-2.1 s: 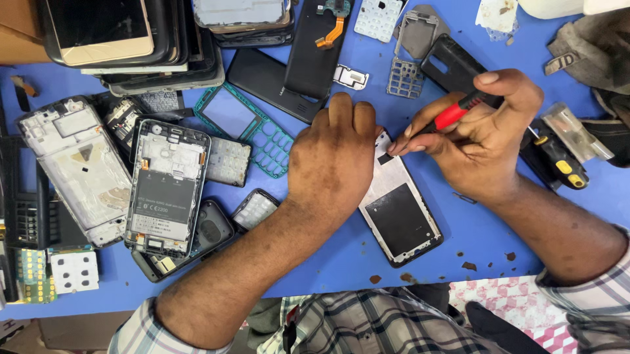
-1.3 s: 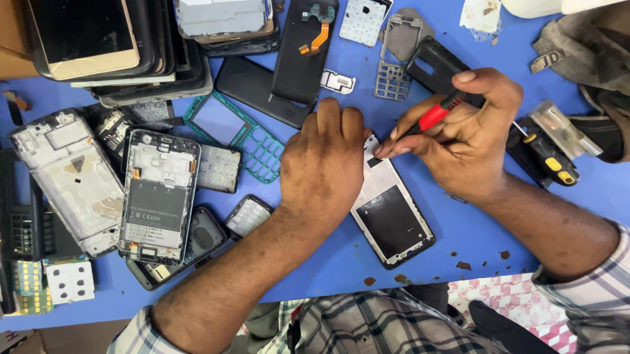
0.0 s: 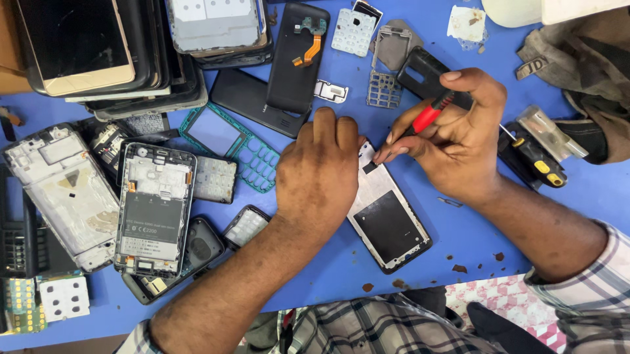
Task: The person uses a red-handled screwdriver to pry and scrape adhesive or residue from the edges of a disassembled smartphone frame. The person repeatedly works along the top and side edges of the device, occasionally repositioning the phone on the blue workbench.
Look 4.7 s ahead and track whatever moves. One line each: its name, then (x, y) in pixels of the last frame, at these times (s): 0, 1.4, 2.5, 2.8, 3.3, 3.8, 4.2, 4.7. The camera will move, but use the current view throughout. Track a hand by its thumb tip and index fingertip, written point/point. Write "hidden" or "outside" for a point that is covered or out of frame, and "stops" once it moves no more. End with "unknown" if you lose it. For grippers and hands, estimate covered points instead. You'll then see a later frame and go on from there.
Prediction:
red and black screwdriver: (426, 118) (472, 90) (462, 101) (459, 98) (453, 97) (449, 96) (448, 96) (473, 96)
left hand: (362, 140)/(344, 140) (375, 159)/(381, 146) (371, 171)/(378, 161) (374, 171)/(378, 161) (374, 173)/(379, 163) (370, 175)/(376, 164) (365, 180)/(384, 158) (356, 130)/(355, 126)
right hand: (398, 140)/(445, 83) (444, 98)/(517, 45) (431, 112)/(504, 59) (427, 111)/(501, 60) (423, 108)/(490, 58) (418, 106)/(485, 58) (420, 106)/(484, 56) (441, 105)/(519, 61)

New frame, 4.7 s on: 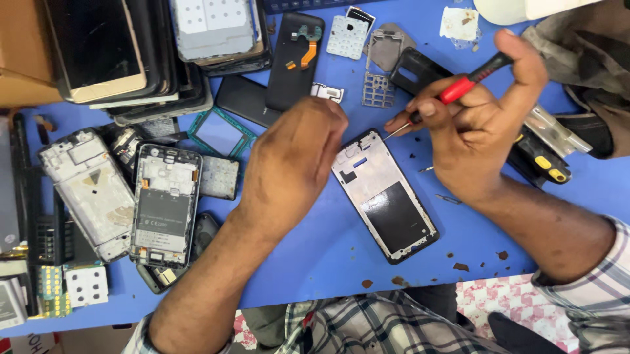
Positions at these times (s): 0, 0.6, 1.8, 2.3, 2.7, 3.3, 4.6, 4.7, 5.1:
red and black screwdriver: (454, 91) (495, 82) (504, 92) (504, 92) (505, 79) (504, 85) (507, 80) stops
silver phone frame with black patch: (386, 196) (386, 196) (386, 196) (386, 196) (386, 196) (390, 200) (393, 205) stops
black display panel with orange flex cable: (295, 65) (295, 65) (301, 75) (306, 101) stops
left hand: (338, 126)/(334, 122) (335, 128)/(305, 130) (331, 121)/(308, 128) (335, 127)/(316, 132) (376, 173)/(418, 139) (374, 187)/(380, 177) (396, 196)/(385, 189) (397, 192)/(375, 183) (361, 173)/(377, 160)
right hand: (425, 102)/(497, 54) (459, 89)/(553, 57) (464, 96)/(560, 62) (464, 91)/(565, 56) (470, 78)/(568, 40) (462, 87)/(559, 54) (469, 82)/(564, 47) (472, 86)/(564, 48) (472, 88)/(563, 49)

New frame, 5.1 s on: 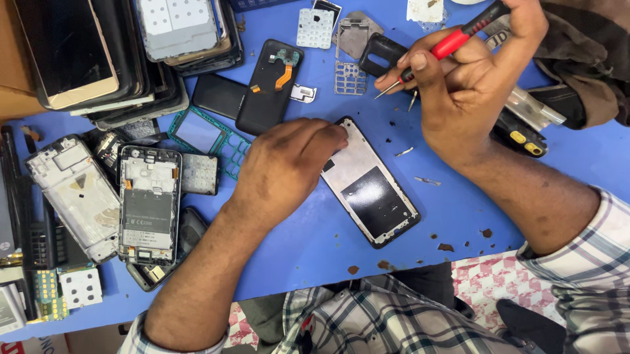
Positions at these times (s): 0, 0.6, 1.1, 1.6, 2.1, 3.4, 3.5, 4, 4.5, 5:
red and black screwdriver: (447, 45) (445, 45) (447, 46) (442, 47) (443, 47) (379, 90) (374, 93) (352, 119) (350, 109) (347, 110)
silver phone frame with black patch: (365, 182) (365, 181) (367, 181) (367, 182) (367, 182) (351, 183) (354, 183) (362, 189) stops
black display panel with orange flex cable: (270, 88) (270, 88) (270, 88) (270, 88) (270, 88) (250, 98) (251, 96) (262, 94) (268, 97) (272, 100)
left hand: (326, 152)/(338, 138) (344, 150)/(344, 141) (351, 158)/(336, 153) (356, 167)/(332, 165) (358, 159)/(340, 111) (311, 140)/(311, 121) (305, 141)/(305, 129) (315, 142)/(298, 143) (318, 151)/(296, 143) (314, 145)/(297, 140)
right hand: (418, 60)/(490, 12) (413, 54)/outside (418, 55)/outside (414, 54)/outside (413, 52)/outside (364, 107)/(406, 50) (358, 115)/(395, 52) (339, 142)/(361, 75) (342, 131)/(358, 62) (336, 134)/(349, 70)

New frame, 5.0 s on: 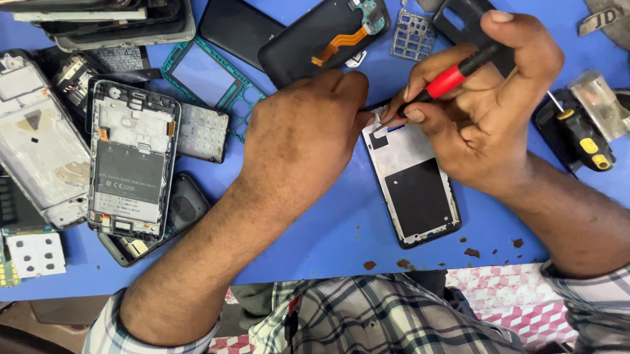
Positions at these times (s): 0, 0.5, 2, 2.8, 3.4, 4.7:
red and black screwdriver: (444, 83) (442, 87) (445, 79) (436, 86) (430, 82) (437, 85)
black display panel with orange flex cable: (324, 41) (324, 41) (318, 49) (327, 51) (329, 51) (338, 54)
left hand: (366, 116)/(348, 106) (366, 110)/(347, 105) (343, 110)/(341, 103) (350, 108)/(342, 100) (343, 108)/(341, 99) (355, 109)/(347, 85)
right hand: (406, 109)/(486, 25) (406, 103)/(472, 36) (411, 95)/(498, 10) (403, 103)/(467, 38) (398, 102)/(453, 30) (403, 101)/(472, 33)

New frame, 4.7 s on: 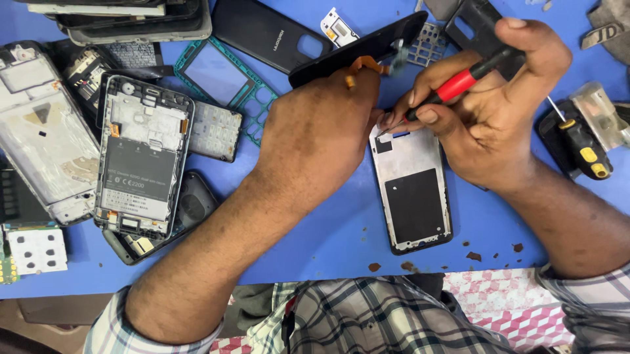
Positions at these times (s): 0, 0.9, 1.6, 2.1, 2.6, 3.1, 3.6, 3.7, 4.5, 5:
left hand: (368, 107)/(362, 83) (362, 106)/(358, 91) stops
right hand: (417, 101)/(494, 38) (417, 101)/(483, 38) (413, 102)/(475, 43) (418, 97)/(477, 41) (419, 92)/(480, 39) (417, 99)/(477, 39) (416, 99)/(467, 37) (419, 100)/(477, 37) (419, 95)/(483, 32) (415, 100)/(468, 41)

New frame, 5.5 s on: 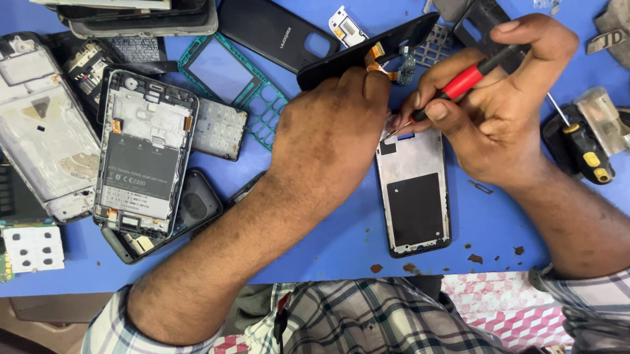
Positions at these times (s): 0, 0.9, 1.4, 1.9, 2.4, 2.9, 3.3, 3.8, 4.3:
right hand: (430, 99)/(493, 40) (428, 95)/(492, 40) (428, 96)/(479, 48) (428, 99)/(478, 50) (436, 99)/(510, 44) (433, 100)/(491, 41) (430, 100)/(485, 44) (435, 100)/(496, 43) (434, 101)/(489, 44)

